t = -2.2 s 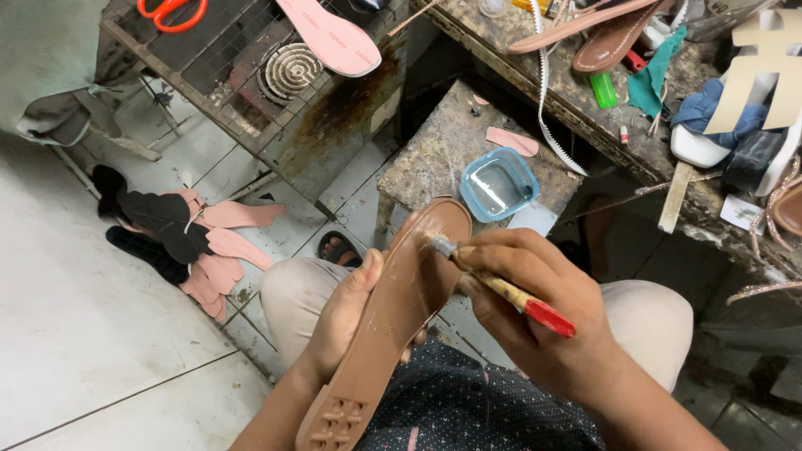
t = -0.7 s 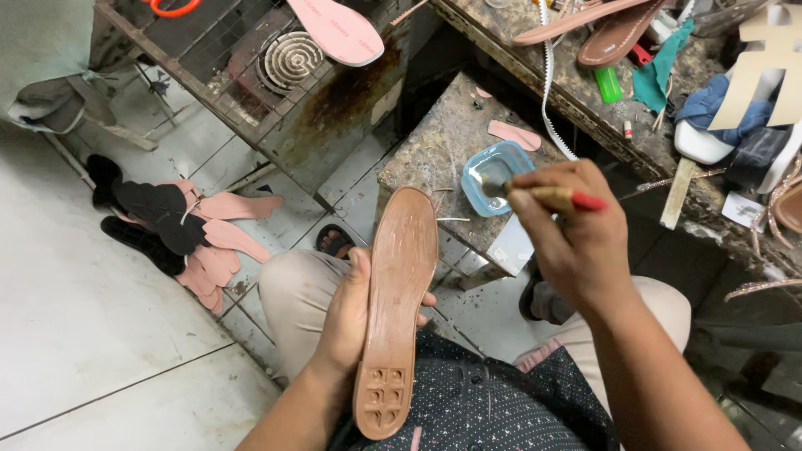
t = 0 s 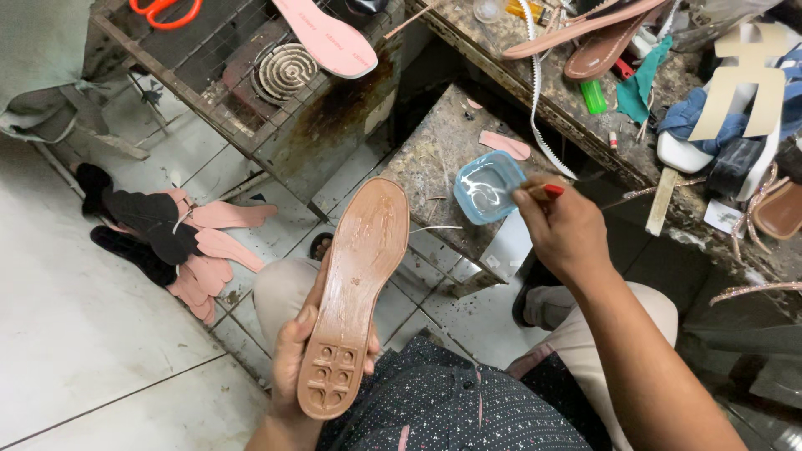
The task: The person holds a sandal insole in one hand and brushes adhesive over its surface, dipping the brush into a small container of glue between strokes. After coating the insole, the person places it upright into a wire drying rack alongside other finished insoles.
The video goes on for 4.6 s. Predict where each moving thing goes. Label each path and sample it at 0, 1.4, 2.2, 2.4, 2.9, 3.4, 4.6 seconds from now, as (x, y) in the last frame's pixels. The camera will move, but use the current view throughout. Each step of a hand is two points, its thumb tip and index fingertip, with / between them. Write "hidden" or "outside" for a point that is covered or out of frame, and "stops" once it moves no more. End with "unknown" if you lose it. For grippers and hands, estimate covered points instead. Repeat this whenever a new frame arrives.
brown sandal sole: (355, 296) (408, 309) (408, 303) (407, 302) (411, 307) (410, 305) (410, 289)
wooden brush with red tip: (534, 193) (490, 290) (467, 323) (449, 347) (493, 303) (482, 321) (455, 389)
left hand: (307, 308)/(347, 258) (364, 335)/(406, 264) (364, 324)/(402, 257) (369, 315)/(402, 251) (370, 319)/(406, 258) (372, 317)/(406, 253) (372, 304)/(406, 242)
right hand: (519, 197)/(524, 195) (458, 290)/(460, 258) (439, 325)/(438, 286) (431, 344)/(428, 308) (463, 304)/(463, 267) (454, 322)/(450, 283) (422, 375)/(418, 349)

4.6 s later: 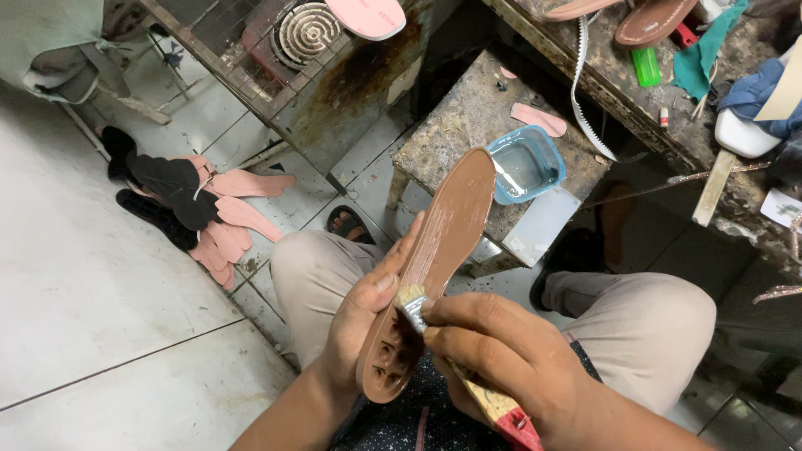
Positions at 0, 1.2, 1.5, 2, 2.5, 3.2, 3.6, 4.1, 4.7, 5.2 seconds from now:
brown sandal sole: (429, 269) (411, 212) (448, 212) (447, 217) (444, 215) (457, 224) (455, 224) (451, 224) (461, 229) (467, 230)
wooden brush with red tip: (471, 376) (571, 189) (549, 250) (568, 254) (517, 302) (527, 301) (513, 322) (508, 365) (512, 343) (508, 359)
left hand: (389, 283)/(426, 220) (423, 283)/(379, 214) (456, 298)/(410, 235) (461, 312)/(412, 246) (454, 299)/(412, 240) (461, 318)/(423, 241) (462, 312)/(420, 237) (464, 310)/(413, 232) (462, 314)/(427, 229) (471, 321)/(436, 225)
right hand: (437, 359)/(435, 333) (547, 193)/(544, 190) (507, 257)/(524, 230) (514, 264)/(520, 232) (468, 302)/(485, 278) (483, 290)/(494, 262) (472, 315)/(478, 278) (464, 341)/(472, 309) (470, 327)/(479, 293) (461, 335)/(471, 307)

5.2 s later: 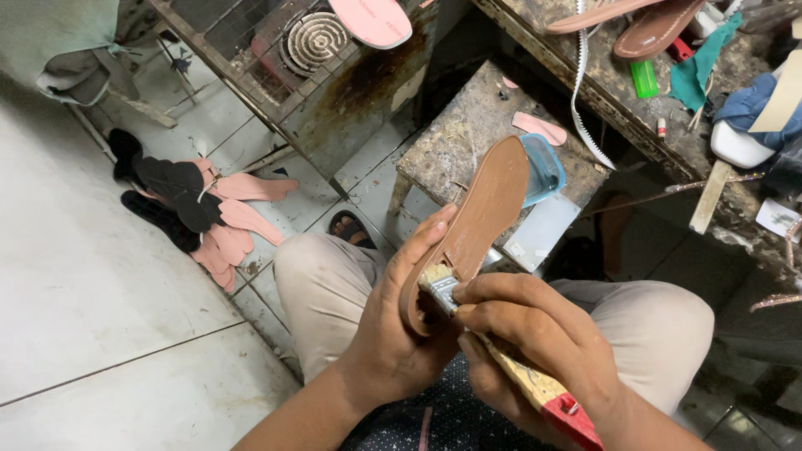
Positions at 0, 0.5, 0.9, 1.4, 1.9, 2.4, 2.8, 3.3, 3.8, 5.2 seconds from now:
brown sandal sole: (469, 233) (476, 241) (479, 274) (477, 275) (474, 276) (477, 292) (366, 304) (353, 301) (391, 300) (379, 311)
wooden brush with red tip: (509, 358) (499, 374) (540, 355) (527, 350) (518, 360) (566, 315) (538, 168) (560, 187) (530, 218) (489, 258)
left hand: (471, 323)/(439, 227) (478, 327)/(443, 220) (470, 346)/(453, 240) (467, 346)/(460, 245) (464, 340)/(465, 248) (444, 314)/(437, 231) (304, 202)/(364, 206) (348, 194)/(401, 207) (393, 203)/(438, 181) (390, 211)/(436, 203)
right hand: (463, 335)/(473, 307) (460, 368)/(460, 328) (489, 340)/(501, 304) (479, 334)/(488, 300) (465, 338)/(475, 311) (514, 305)/(517, 280) (523, 182)/(529, 175) (542, 191)/(551, 188) (490, 221)/(502, 197) (453, 265)/(461, 236)

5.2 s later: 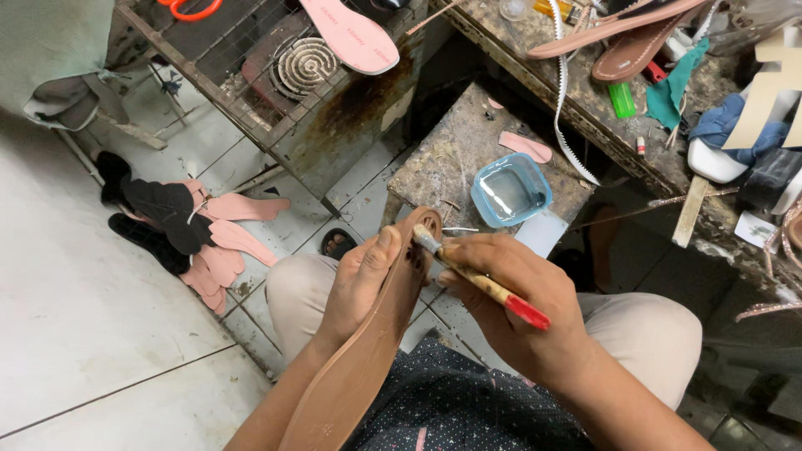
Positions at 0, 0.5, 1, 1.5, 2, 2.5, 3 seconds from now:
brown sandal sole: (373, 333) (373, 335) (369, 337) (369, 336) (364, 342) (354, 345) (337, 322)
wooden brush with red tip: (481, 278) (483, 275) (474, 286) (470, 303) (457, 333) (482, 297) (547, 184)
left hand: (382, 232)/(427, 222) (392, 232)/(433, 219) (388, 233)/(430, 229) (391, 231)/(428, 219) (390, 229)/(434, 227) (390, 231)/(439, 242) (333, 235)/(387, 231)
right hand: (446, 285)/(453, 257) (449, 276)/(456, 249) (438, 290)/(444, 258) (437, 308)/(438, 273) (438, 337)/(429, 304) (455, 298)/(455, 265) (520, 194)/(531, 187)

